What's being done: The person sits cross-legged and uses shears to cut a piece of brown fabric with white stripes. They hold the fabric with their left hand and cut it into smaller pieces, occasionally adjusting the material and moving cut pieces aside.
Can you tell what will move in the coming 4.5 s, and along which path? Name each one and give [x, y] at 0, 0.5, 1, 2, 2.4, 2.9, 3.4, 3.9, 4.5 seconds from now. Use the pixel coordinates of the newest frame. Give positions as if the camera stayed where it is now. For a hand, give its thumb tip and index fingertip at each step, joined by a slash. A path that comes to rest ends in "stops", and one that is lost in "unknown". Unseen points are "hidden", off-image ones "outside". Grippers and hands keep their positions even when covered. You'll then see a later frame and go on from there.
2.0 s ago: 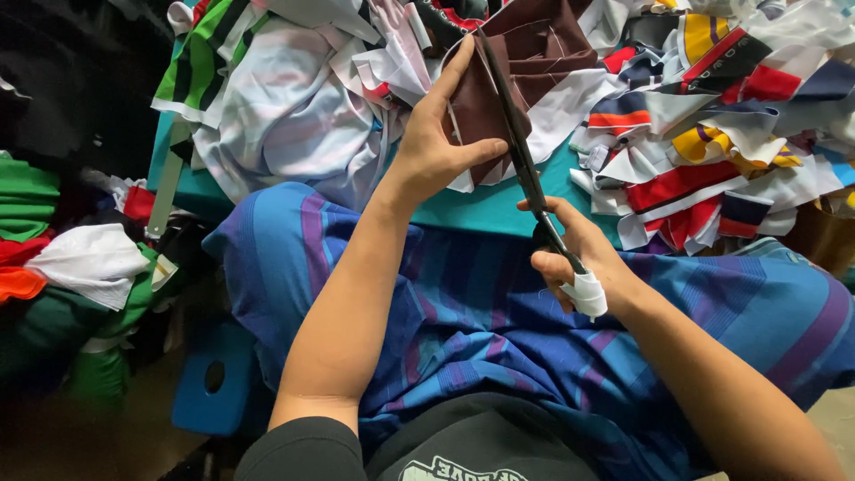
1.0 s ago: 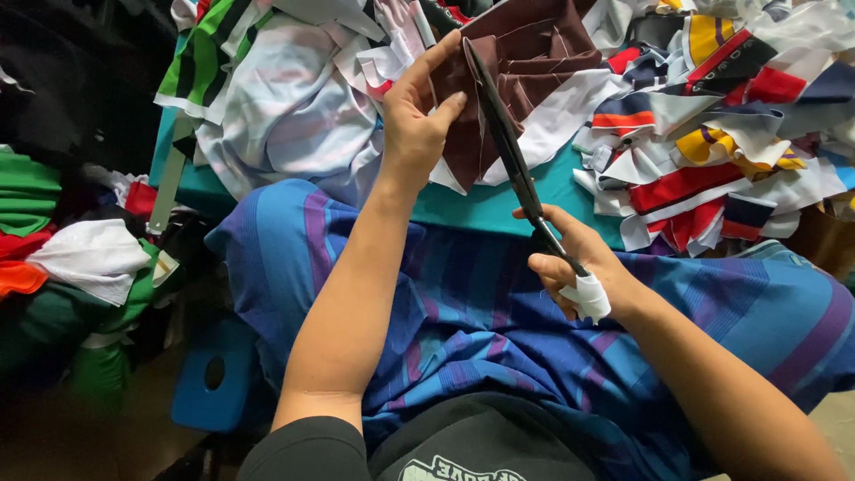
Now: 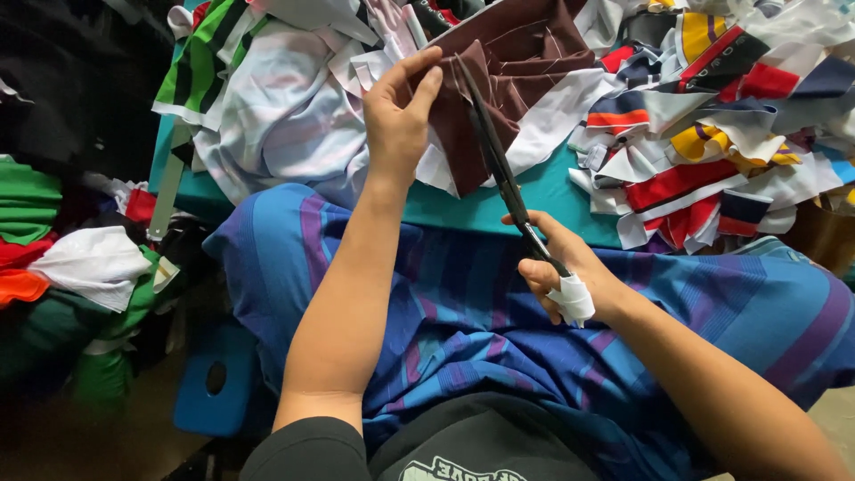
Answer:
large black shears with white-wrapped handle: [510, 198] [528, 210] [697, 118] [721, 109] [668, 103] [585, 105] [685, 92] [574, 202] [585, 213]
brown fabric with white stripes: [501, 80] [484, 86] [508, 100] [501, 103] [516, 95] [530, 100] [536, 108] [517, 107] [525, 103]
left hand: [438, 71]/[439, 52] [394, 72]/[416, 53] [480, 130]/[499, 130] [442, 90]/[462, 76] [490, 141]/[530, 113] [537, 152]/[559, 122] [489, 126]/[522, 122] [477, 98]/[467, 51] [486, 106]/[477, 49]
right hand: [518, 266]/[503, 223] [562, 288]/[539, 223] [650, 173]/[688, 134] [664, 167]/[715, 135] [607, 162]/[616, 141] [522, 163]/[564, 124] [617, 131]/[677, 90] [629, 289]/[568, 223] [648, 291]/[581, 231]

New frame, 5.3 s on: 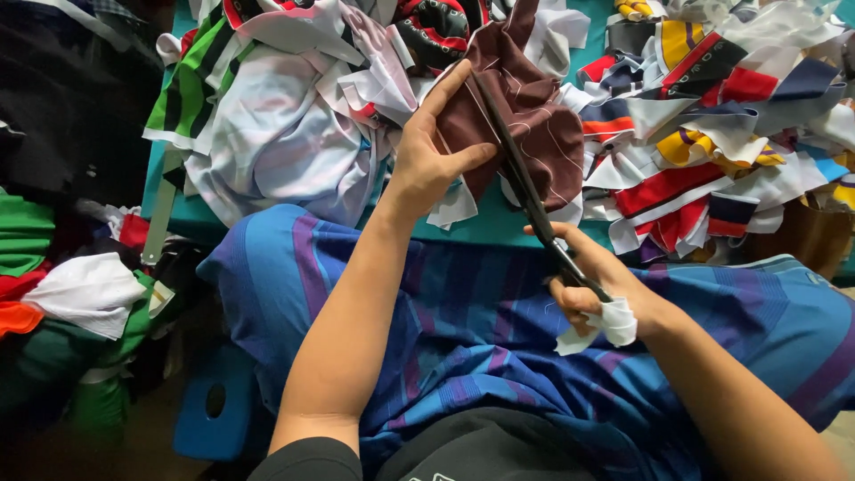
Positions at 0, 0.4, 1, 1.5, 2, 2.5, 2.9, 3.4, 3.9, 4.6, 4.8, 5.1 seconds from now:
large black shears with white-wrapped handle: [536, 210] [534, 210] [529, 218] [534, 212] [536, 211] [535, 211] [537, 212] [532, 217] [527, 218] [524, 224] [524, 225] [520, 233]
left hand: [495, 149]/[468, 64] [495, 151]/[467, 65] [466, 113]/[467, 70] [502, 147]/[473, 61] [506, 151]/[471, 64] [506, 155]/[471, 62] [507, 160]/[471, 64] [452, 108]/[466, 76] [450, 130]/[459, 73] [433, 128]/[452, 72] [433, 117]/[462, 78] [455, 106]/[445, 62]
right hand: [561, 300]/[527, 232] [549, 291]/[525, 235] [542, 294]/[522, 237] [550, 298]/[525, 235] [550, 295]/[526, 235] [547, 291]/[527, 235] [543, 289]/[527, 234] [541, 292]/[524, 240] [544, 292]/[518, 246] [543, 297]/[519, 250] stops

